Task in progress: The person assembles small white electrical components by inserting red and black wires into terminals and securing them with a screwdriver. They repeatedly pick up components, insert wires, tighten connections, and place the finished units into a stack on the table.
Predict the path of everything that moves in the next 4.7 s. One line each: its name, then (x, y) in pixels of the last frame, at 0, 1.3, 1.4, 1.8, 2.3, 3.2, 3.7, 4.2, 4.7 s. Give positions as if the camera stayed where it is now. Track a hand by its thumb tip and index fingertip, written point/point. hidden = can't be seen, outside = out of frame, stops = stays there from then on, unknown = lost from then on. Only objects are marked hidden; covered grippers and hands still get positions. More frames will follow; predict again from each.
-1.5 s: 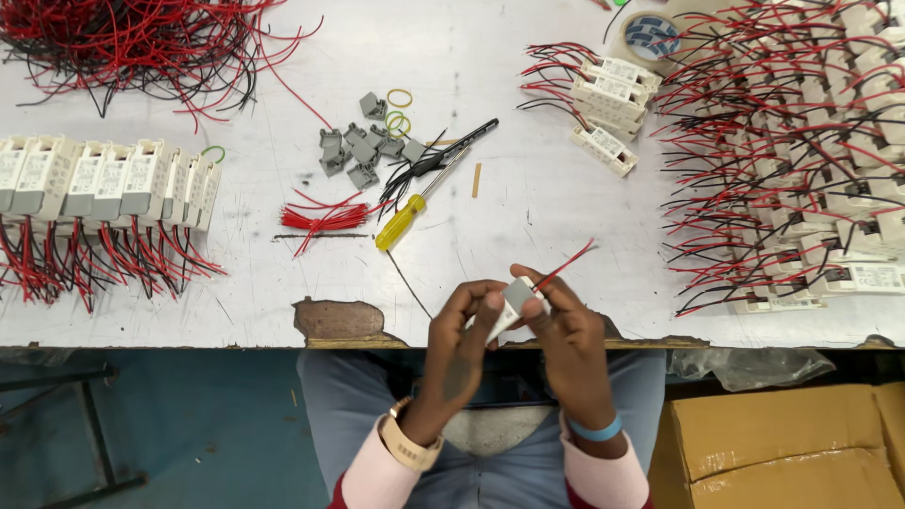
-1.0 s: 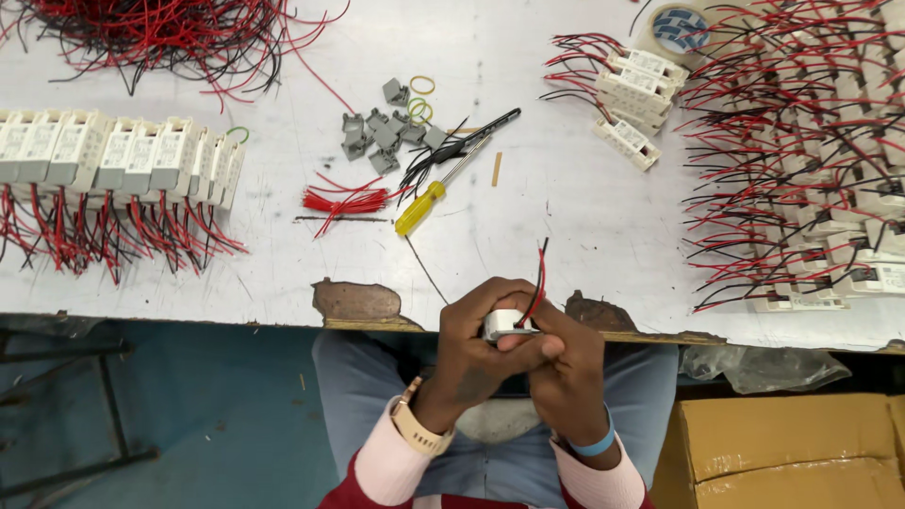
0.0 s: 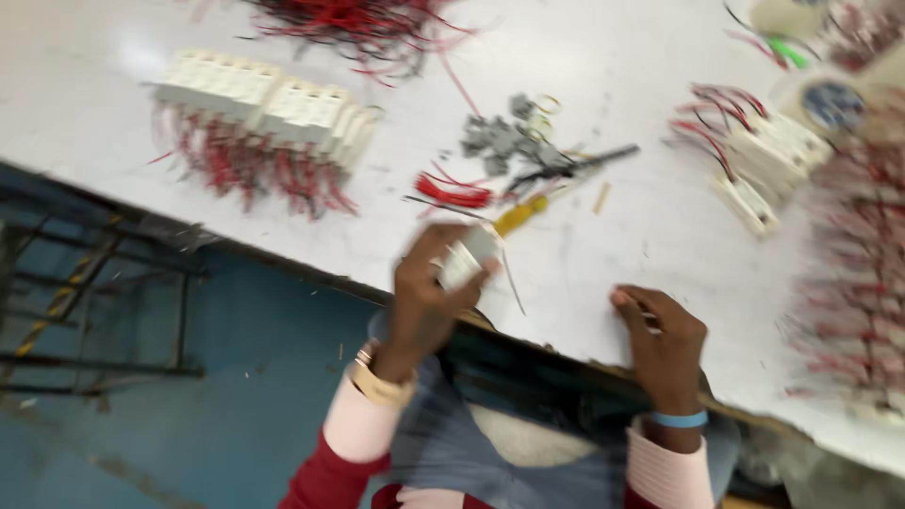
white wired component with grey cap: (467, 257) (265, 97) stops
white wired component: (748, 205) (748, 205) (748, 205) (748, 205) (748, 205) (632, 264) (617, 279) (612, 288) (603, 289)
grey plastic cap: hidden hidden hidden hidden hidden hidden (602, 165) (593, 281) (593, 282)
left hand: (488, 272)/(473, 239) (250, 139)/(230, 123) (249, 144)/(235, 125) (282, 97)/(220, 69) (467, 183)/(456, 156) (523, 166)/(553, 143) (602, 190)/(604, 158) (583, 298)/(596, 270) (586, 298)/(596, 269)
right hand: (620, 293)/(622, 285) (617, 288)/(616, 282) (617, 288)/(617, 282) (617, 285)/(618, 280) (622, 283)/(621, 278) (633, 284)/(651, 255) (634, 297)/(630, 277) (620, 304)/(621, 275) (596, 305)/(604, 278)

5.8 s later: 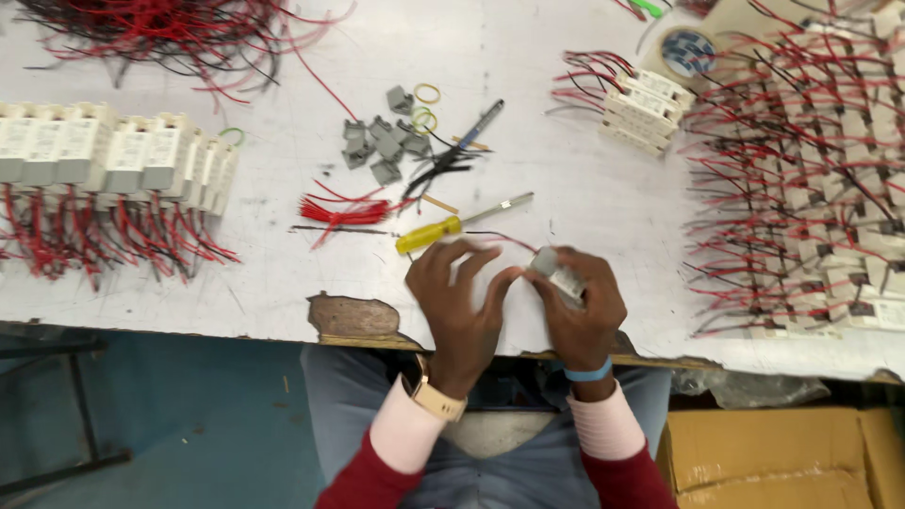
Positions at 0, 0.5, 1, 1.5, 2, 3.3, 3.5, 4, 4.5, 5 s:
white wired component: (561, 277) (532, 278) (510, 286) (503, 289) (497, 289) (509, 292) (524, 299) (520, 307) (511, 288) (426, 285)
grey plastic cap: (544, 262) (538, 294) (517, 298) (508, 300) (501, 298) (520, 287) (538, 299) (493, 283) (453, 269) (417, 256)
left hand: (520, 275)/(495, 255) (542, 302)/(537, 263) (515, 304)/(509, 267) (506, 306)/(503, 275) (505, 304)/(495, 276) (485, 286)/(523, 250) (559, 329)/(535, 242) (544, 310)/(542, 303) (536, 305)/(513, 252) (417, 272)/(387, 246)
right hand: (529, 271)/(560, 258) (527, 294)/(549, 261) (516, 296)/(519, 267) (517, 293)/(520, 270) (510, 293)/(516, 271) (537, 281)/(526, 264) (543, 297)/(535, 266) (535, 307)/(523, 294) (540, 270)/(522, 255) (512, 271)/(510, 262)

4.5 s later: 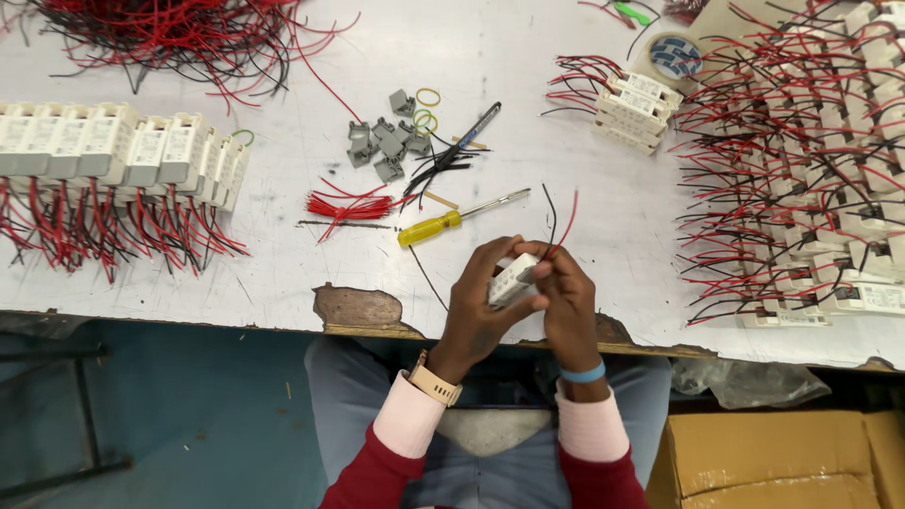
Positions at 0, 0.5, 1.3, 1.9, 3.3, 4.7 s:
white wired component: (512, 280) (430, 278) (159, 133) (131, 133) stops
small stack of white wired components: (629, 120) (629, 120) (629, 120) (629, 120) (557, 208) hidden
grey plastic cap: (457, 262) (422, 250) (157, 162) (129, 157) stops
left hand: (536, 296)/(514, 245) (421, 265)/(392, 240) (184, 155)/(148, 157) (150, 158)/(109, 157) (442, 230)/(455, 196) (528, 263)/(532, 255)
right hand: (541, 262)/(523, 248) (513, 264)/(512, 256) (504, 265)/(505, 255) (502, 261)/(504, 250) (556, 237)/(564, 180) (535, 261)/(540, 237)

